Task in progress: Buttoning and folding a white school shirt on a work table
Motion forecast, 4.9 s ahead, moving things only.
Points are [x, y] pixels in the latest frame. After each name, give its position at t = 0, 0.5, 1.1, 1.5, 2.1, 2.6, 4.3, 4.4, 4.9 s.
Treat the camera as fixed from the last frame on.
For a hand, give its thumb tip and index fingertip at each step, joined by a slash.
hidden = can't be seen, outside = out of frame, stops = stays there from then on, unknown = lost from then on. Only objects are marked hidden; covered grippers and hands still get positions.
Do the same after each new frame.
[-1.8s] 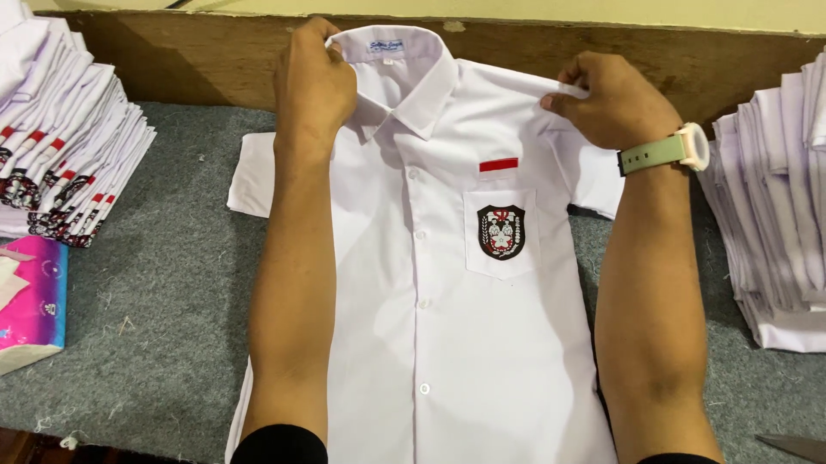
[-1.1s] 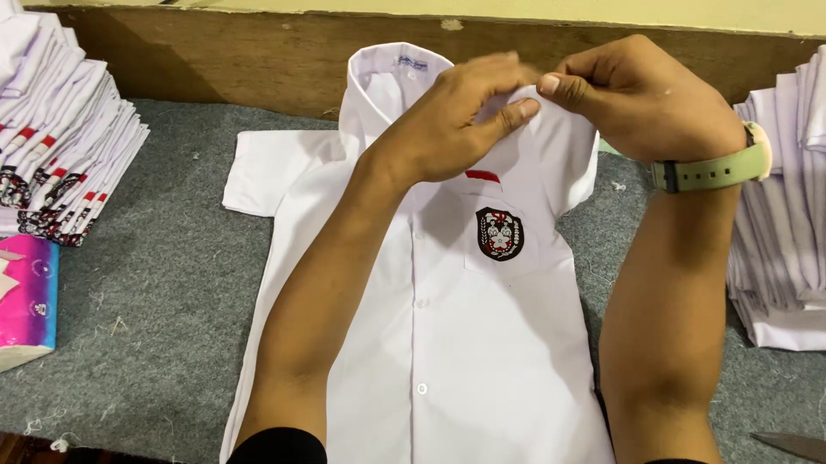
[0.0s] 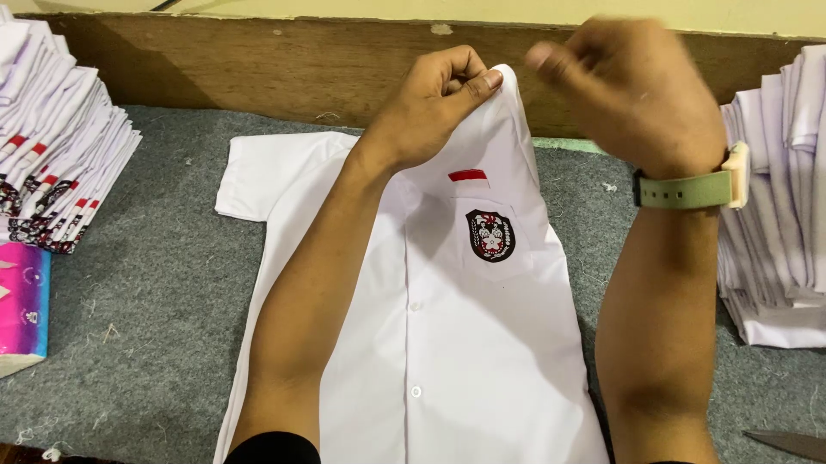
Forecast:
white short-sleeved school shirt: [426, 284] [425, 284] [425, 280] [425, 280] [425, 288] [430, 276] [376, 91] [391, 247] [446, 334]
left hand: [498, 73]/[475, 100] [490, 69]/[468, 92] [487, 68]/[490, 96] [486, 73]/[490, 100] [495, 107]/[474, 116] [430, 5]/[411, 58] [62, 339]/[88, 328] [60, 413]/[91, 400] [196, 256]/[214, 259]
right hand: [531, 53]/[566, 87] [574, 58]/[566, 75] [528, 82]/[518, 112] [466, 137]/[517, 132] [531, 67]/[556, 109] [502, 204]/[520, 155] [761, 336]/[748, 333] [727, 364]/[714, 360] [600, 298]/[595, 281]

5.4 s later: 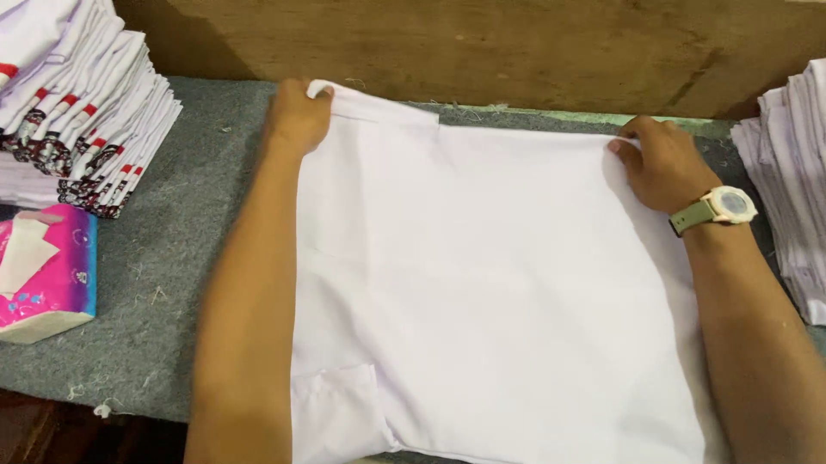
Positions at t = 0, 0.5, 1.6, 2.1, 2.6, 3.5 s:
white short-sleeved school shirt: [490, 290] [492, 295] [479, 299] [455, 287] stops
left hand: [329, 91]/[313, 91] [322, 94]/[306, 103] [261, 303]/[244, 324] [227, 306]/[232, 327] [244, 288]/[238, 300] [257, 332]/[232, 299]
right hand: [617, 144]/[625, 140] [634, 142]/[642, 154] [319, 166]/[294, 162] [265, 181]/[272, 188] [263, 207]/[271, 197] [284, 189]/[291, 189]

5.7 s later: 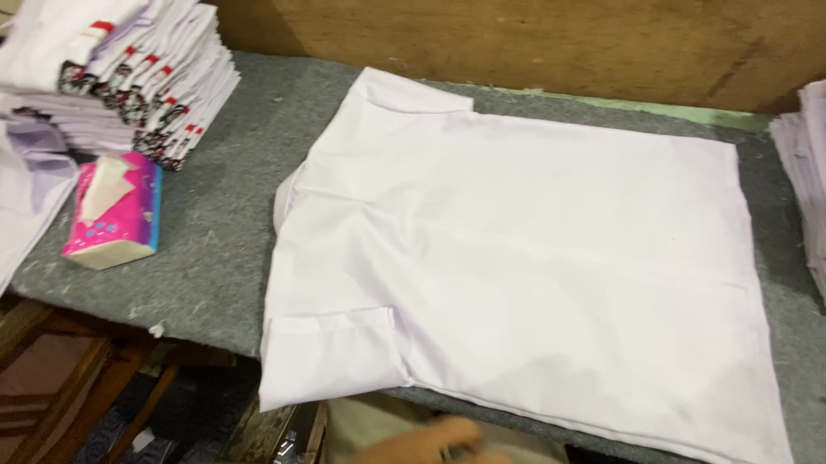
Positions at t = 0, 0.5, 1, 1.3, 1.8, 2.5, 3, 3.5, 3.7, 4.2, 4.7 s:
white short-sleeved school shirt: [516, 264] [520, 264] [514, 259] [514, 259] [499, 246] [461, 231] [440, 220] [447, 225] [438, 216] [476, 225] [496, 244]
left hand: outside/[488, 454] [327, 384]/[321, 349] outside [267, 295]/[267, 297] [274, 297]/[277, 301] [272, 282]/[275, 301] [267, 293]/[271, 309] [271, 311]/[270, 319] [275, 311]/[270, 318] [318, 108]/[291, 130] [393, 56]/[382, 72]

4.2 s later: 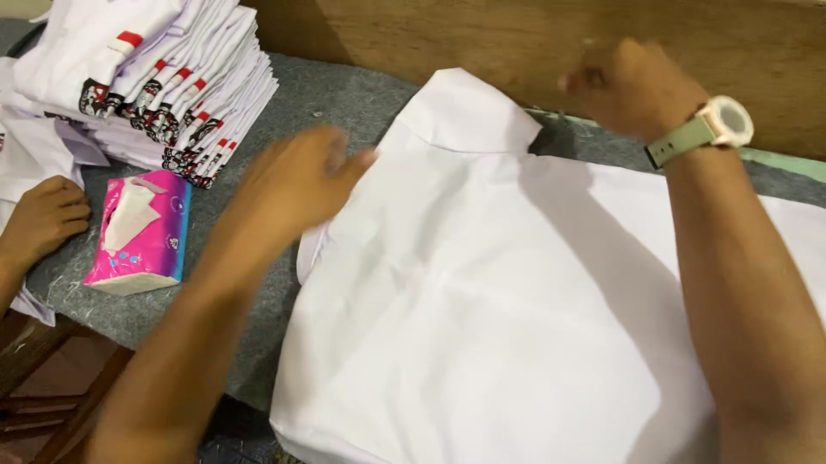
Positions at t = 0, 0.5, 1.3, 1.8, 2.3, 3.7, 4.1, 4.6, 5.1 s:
white short-sleeved school shirt: [549, 309] [562, 316] [559, 304] [571, 303] [579, 310] [577, 318] [578, 320] [596, 326] [595, 363]
left hand: [371, 154]/[338, 174] [456, 80]/[439, 94] [461, 51]/[465, 55] [477, 93]/[486, 84] [475, 95]/[485, 92] [422, 98]/[413, 109] [416, 97]/[407, 110] [413, 98]/[404, 108] [471, 98]/[457, 77]
right hand: [561, 83]/[582, 110] [528, 122]/[531, 104] [540, 106]/[560, 73] [545, 91]/[547, 75] [561, 78]/[553, 76] [547, 143]/[566, 165] [609, 145]/[627, 179] [808, 149]/outside [815, 178]/outside

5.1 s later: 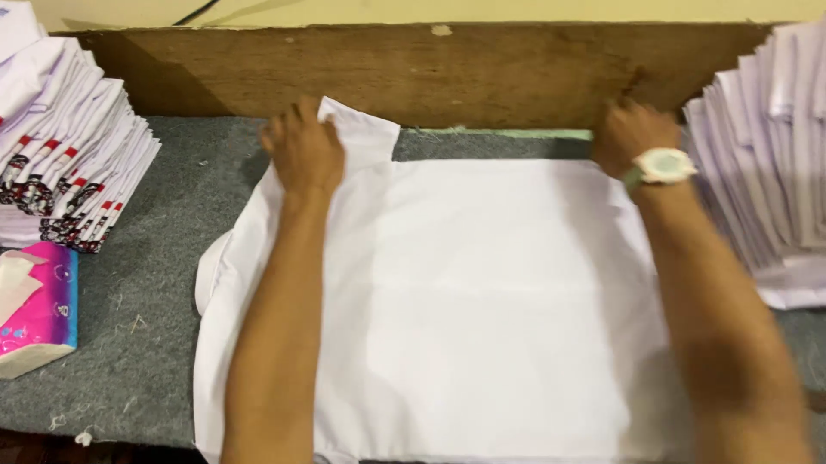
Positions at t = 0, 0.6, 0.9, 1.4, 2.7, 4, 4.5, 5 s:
white short-sleeved school shirt: [445, 296] [440, 314] [449, 310] [449, 310] [449, 310] [433, 298] [423, 288] [425, 287]
left hand: [330, 122]/[314, 106] [375, 159]/[332, 144] [343, 154]/[303, 147] [410, 165]/[387, 134] [246, 126]/[217, 107] [201, 321]/[208, 328] [192, 323]/[203, 332] [202, 335]/[199, 334]
right hand: [589, 138]/[603, 127] [532, 175]/[560, 153] [554, 171]/[585, 154] [473, 196]/[488, 160] [580, 191]/[606, 162] [246, 225]/[231, 227] [235, 220]/[243, 226] [229, 206]/[228, 203]

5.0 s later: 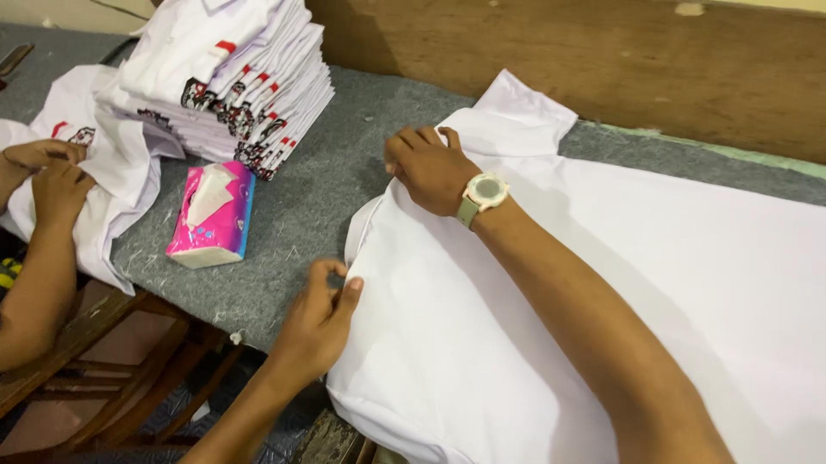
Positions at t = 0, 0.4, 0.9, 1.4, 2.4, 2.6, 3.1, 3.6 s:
white short-sleeved school shirt: [574, 303] [597, 310] [579, 316] [594, 324] stops
left hand: [351, 282]/[345, 279] [341, 343]/[322, 295] [336, 341]/[308, 285] [521, 374]/[513, 301] [541, 327]/[528, 258] [600, 252]/[574, 209] [521, 191]/[494, 165] [472, 160]/[437, 140]
right hand: [396, 165]/[393, 161] [582, 326]/[578, 267] outside/[799, 381] outside/[747, 448] [689, 460]/[716, 376] [614, 306]/[635, 251] [695, 284]/[712, 242] [769, 277]/[804, 238]

